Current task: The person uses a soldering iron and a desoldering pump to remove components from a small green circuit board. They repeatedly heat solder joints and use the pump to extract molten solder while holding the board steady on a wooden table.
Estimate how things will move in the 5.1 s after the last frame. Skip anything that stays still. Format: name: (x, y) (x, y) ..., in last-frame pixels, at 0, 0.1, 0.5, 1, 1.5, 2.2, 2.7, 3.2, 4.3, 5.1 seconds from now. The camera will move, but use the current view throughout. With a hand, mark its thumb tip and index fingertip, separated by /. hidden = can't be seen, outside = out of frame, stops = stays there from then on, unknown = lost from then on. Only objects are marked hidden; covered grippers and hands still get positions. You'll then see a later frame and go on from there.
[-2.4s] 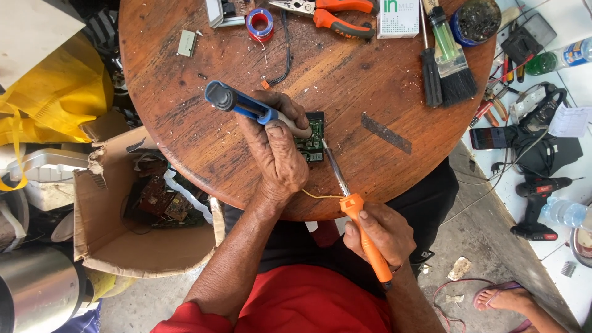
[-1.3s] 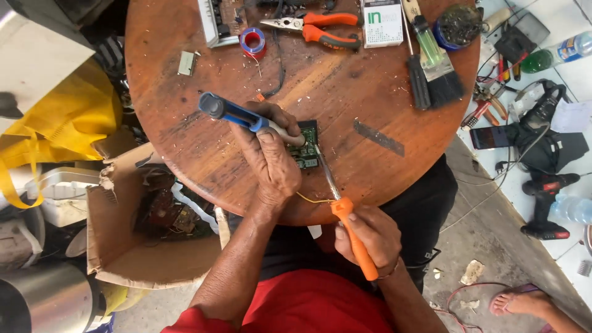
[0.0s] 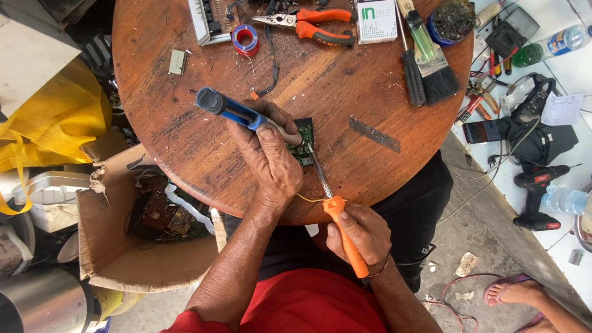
orange-handled soldering iron: (336, 207) (336, 207) (333, 205) (334, 206) (335, 205) (374, 207) (365, 212) (354, 217) (341, 206) (339, 200)
blue desoldering pump: (245, 116) (245, 115) (246, 112) (248, 109) (246, 107) (248, 105) (249, 102) (240, 105) (249, 103) (253, 99)
small green circuit board: (301, 142) (301, 142) (304, 141) (305, 141) (306, 141) (313, 141) (307, 140) (306, 141) (305, 140) (308, 135)
left hand: (264, 127)/(263, 103) (264, 127)/(260, 103) (270, 112)/(266, 100) (275, 110)/(266, 97) (272, 112)/(260, 96) (264, 111)/(265, 100) (266, 112)/(266, 93) (257, 116)/(261, 94) (268, 115)/(265, 90) (271, 116)/(271, 92)
right hand: (331, 226)/(341, 214) (331, 226)/(341, 214) (327, 223)/(331, 213) (328, 223)/(334, 214) (328, 223)/(334, 214) (391, 221)/(400, 220) unknown

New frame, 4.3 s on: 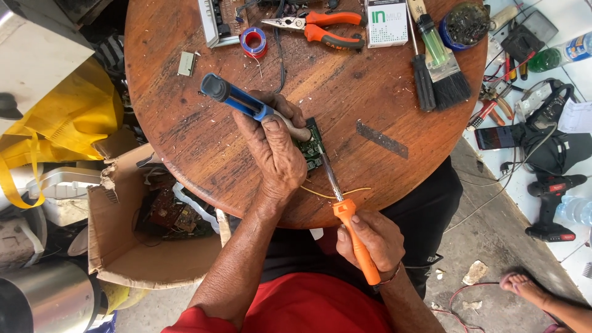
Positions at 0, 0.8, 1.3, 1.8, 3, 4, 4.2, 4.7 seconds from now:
right hand: (340, 229)/(352, 218) (341, 228)/(351, 215) (341, 227)/(353, 215) (353, 229)/(364, 219) (346, 227)/(358, 215) stops

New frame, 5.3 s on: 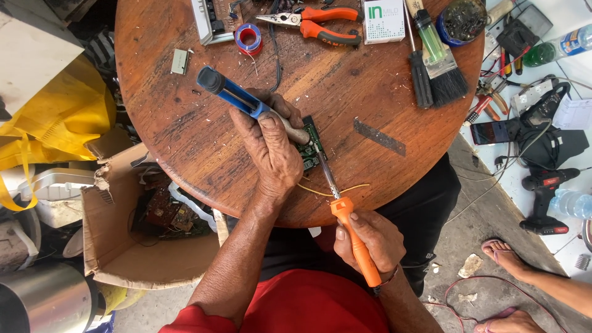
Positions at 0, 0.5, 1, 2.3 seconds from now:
orange-handled soldering iron: (342, 208) (339, 207) (353, 203) (356, 216)
blue desoldering pump: (251, 104) (253, 105) (254, 105) (249, 178)
small green circuit board: (309, 143) (311, 144) (312, 146) (341, 199)
left hand: (266, 115)/(266, 95) (270, 117)/(268, 96) (268, 113)/(270, 95) (203, 186)/(267, 171)
right hand: (340, 227)/(350, 216) (336, 225)/(347, 215) (356, 218)/(362, 211) (354, 234)/(367, 224)

